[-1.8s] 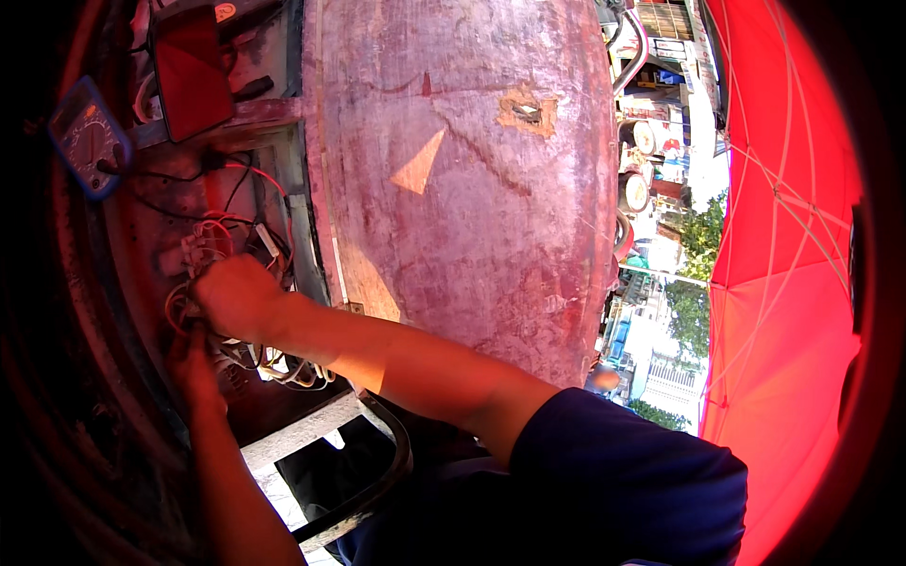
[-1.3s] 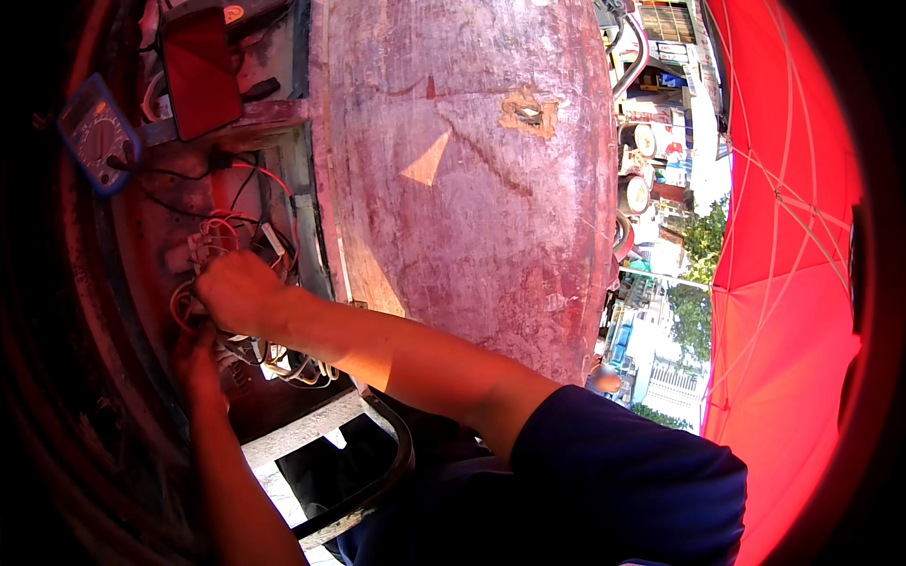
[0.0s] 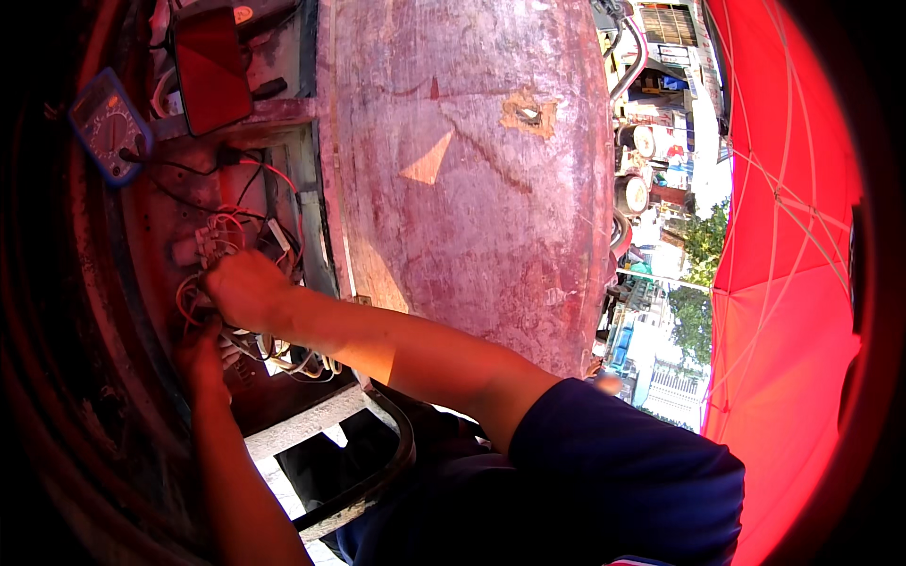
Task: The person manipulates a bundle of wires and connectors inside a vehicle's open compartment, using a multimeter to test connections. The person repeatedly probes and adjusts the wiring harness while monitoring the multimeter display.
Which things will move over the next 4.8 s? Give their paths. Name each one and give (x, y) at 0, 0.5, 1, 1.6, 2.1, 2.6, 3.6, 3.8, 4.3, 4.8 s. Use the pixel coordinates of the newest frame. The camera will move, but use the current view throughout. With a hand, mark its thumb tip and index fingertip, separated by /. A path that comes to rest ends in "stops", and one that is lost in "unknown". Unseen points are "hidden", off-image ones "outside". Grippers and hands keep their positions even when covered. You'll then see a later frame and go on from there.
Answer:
right hand: (226, 302)/(223, 296) (207, 309)/(206, 303) (203, 308)/(200, 300) (204, 310)/(201, 295) (218, 302)/(213, 287) (223, 301)/(217, 290) (209, 299)/(210, 293) (209, 307)/(210, 293) (204, 303)/(213, 276) (263, 303)/(259, 293)

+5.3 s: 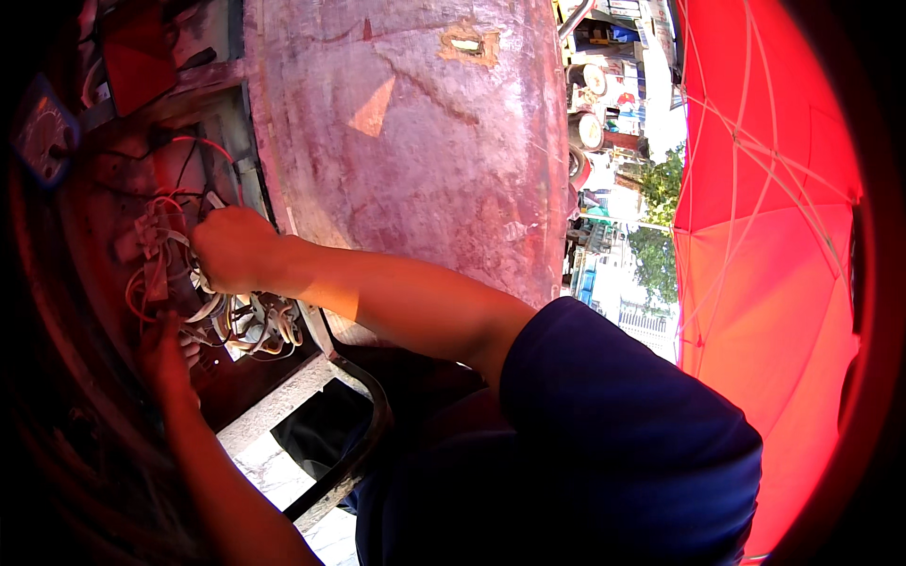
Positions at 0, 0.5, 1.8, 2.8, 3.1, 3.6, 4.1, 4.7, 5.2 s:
slim black hand tool: (191, 243) (239, 217) (282, 202) (211, 279) (208, 279) (237, 292) (203, 336) (271, 276) (270, 278)
bundle of wires and connectors: (207, 291) (209, 282) (212, 286) (188, 273) (189, 267) (197, 280) (192, 274) (184, 294) (188, 294)
left hand: (174, 314)/(181, 325) (173, 297)/(163, 287) (190, 302)/(189, 275) (182, 307)/(186, 271) (183, 295)/(185, 267) (180, 299)/(186, 263) (184, 308)/(183, 272) (146, 306)/(145, 279) (164, 314)/(161, 309)
right hand: (220, 272)/(216, 261) (237, 227)/(236, 222) (301, 212)/(283, 212) (208, 308)/(219, 289) (216, 300)/(214, 286) (231, 314)/(226, 316) (233, 351)/(211, 321) (266, 284)/(252, 288) (269, 294)/(257, 288)

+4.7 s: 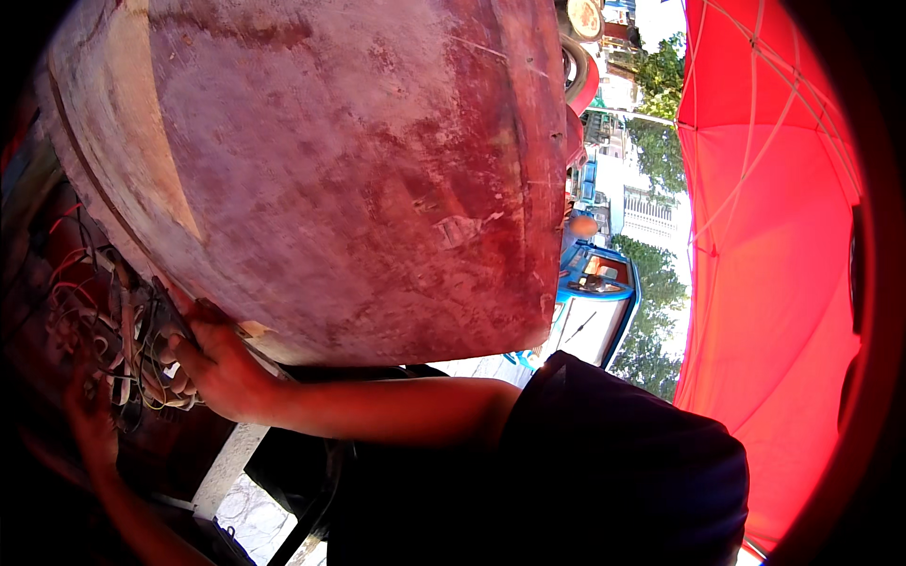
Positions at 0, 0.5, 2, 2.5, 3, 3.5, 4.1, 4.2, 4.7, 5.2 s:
slim black hand tool: (178, 323) (175, 330) (123, 296) (98, 307) (66, 292) (70, 290) stops
left hand: (100, 381)/(89, 354) (114, 389)/(109, 386) (134, 382)/(127, 375) (133, 382)/(120, 369) (133, 385)/(128, 375) stops
right hand: (173, 340)/(166, 342) (175, 357)/(169, 344) (125, 316)/(125, 307) (100, 315)/(95, 295) (75, 303)/(76, 291) stops

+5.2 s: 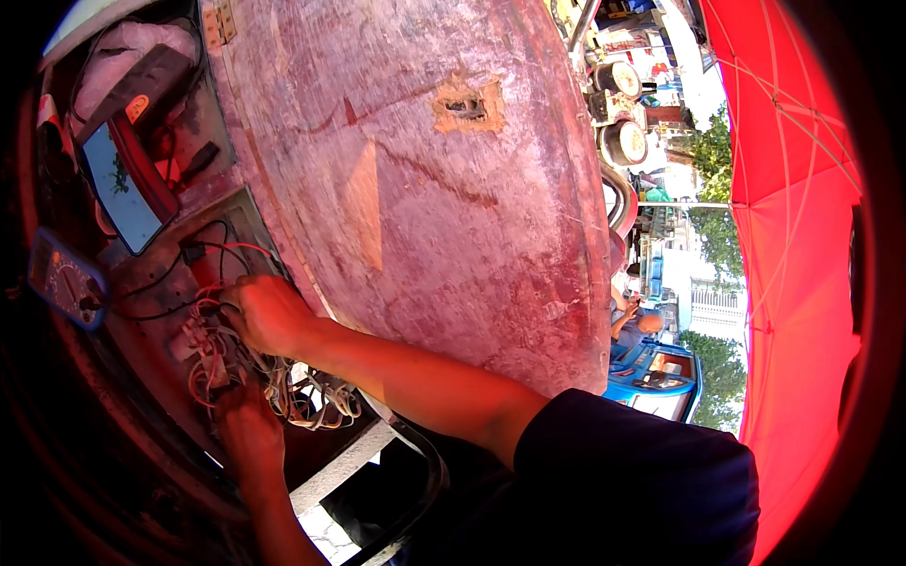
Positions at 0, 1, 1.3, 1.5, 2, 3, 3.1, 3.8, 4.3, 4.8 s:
slim black hand tool: (228, 306) (228, 305) (228, 305) (228, 305) (227, 305) (231, 301) (231, 301) (232, 300) (241, 330) (280, 345)
left hand: (259, 398)/(255, 390) (259, 396)/(257, 398) (259, 402)/(257, 392) (259, 404)/(256, 390) (262, 404)/(261, 403) (279, 386)/(270, 381) (279, 386)/(269, 382) (281, 382)/(272, 376) (277, 407)/(272, 392) (259, 403)/(263, 384)

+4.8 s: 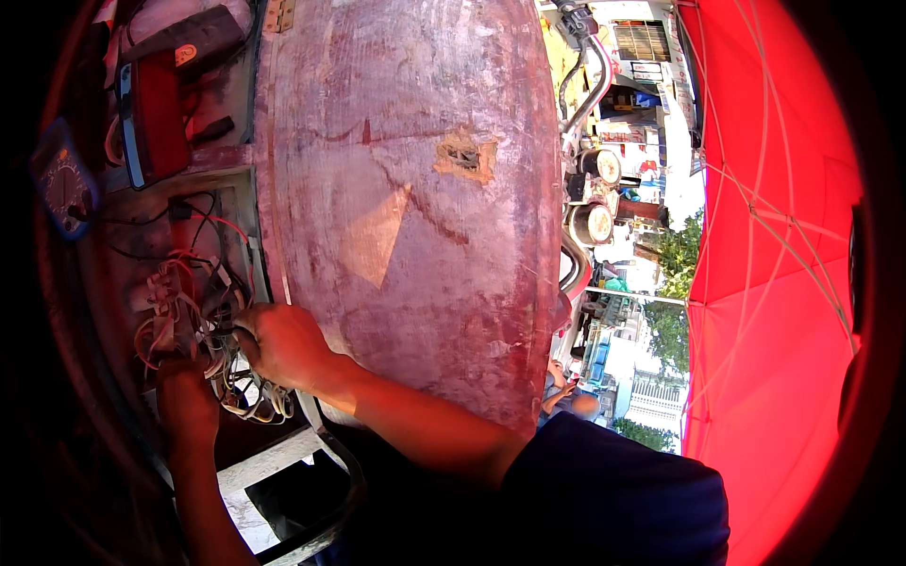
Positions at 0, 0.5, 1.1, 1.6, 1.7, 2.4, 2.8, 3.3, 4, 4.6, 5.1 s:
slim black hand tool: (235, 325) (237, 333) hidden hidden hidden (229, 325) (230, 321) (224, 317) (240, 309) (199, 315) (200, 315)
left hand: (197, 378)/(206, 360) (191, 378)/(192, 366) (180, 368)/(181, 357) (184, 376)/(182, 364) (187, 375)/(185, 363) (211, 382)/(197, 347) (197, 380)/(188, 349) (88, 379)/(88, 370) (88, 386)/(84, 381) (82, 383)/(74, 376) (82, 378)/(74, 369)
right hand: (242, 336)/(240, 325) (263, 356)/(261, 347) (263, 351)/(260, 350) (264, 361)/(257, 343) (263, 362)/(255, 342) (239, 342)/(241, 324) (237, 334)/(236, 316) (234, 327)/(231, 311) (241, 318)/(237, 304) (210, 331)/(209, 317) (208, 326)/(207, 316)

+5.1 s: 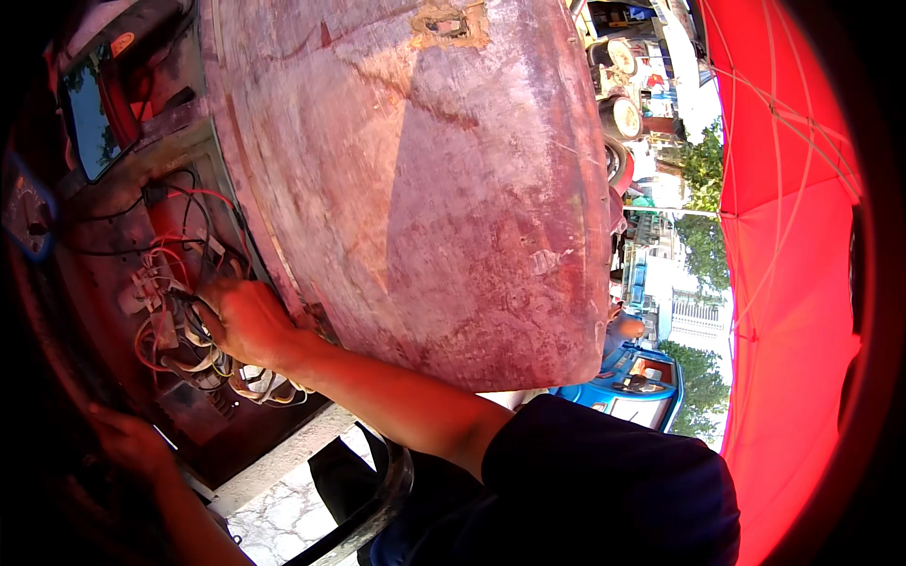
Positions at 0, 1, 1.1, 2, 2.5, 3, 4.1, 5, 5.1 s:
slim black hand tool: (194, 300) (193, 301) (191, 300) (196, 300) (196, 300) (196, 301) (225, 295) (209, 306) (198, 316)
left hand: (92, 403)/(88, 396) (94, 404)/(89, 396) (95, 405)/(91, 398) (96, 404)/(103, 403) (94, 404)/(92, 400) (94, 405)/(92, 400) (101, 389)/(99, 391) (103, 395)/(95, 394) (98, 409)/(103, 411)
right hand: (204, 310)/(202, 299) (203, 311)/(198, 295) (203, 313)/(198, 296) (205, 307)/(203, 304) (203, 305)/(201, 307) (203, 311)/(204, 309) (219, 308)/(213, 299) (217, 328)/(212, 290) (209, 331)/(203, 299)

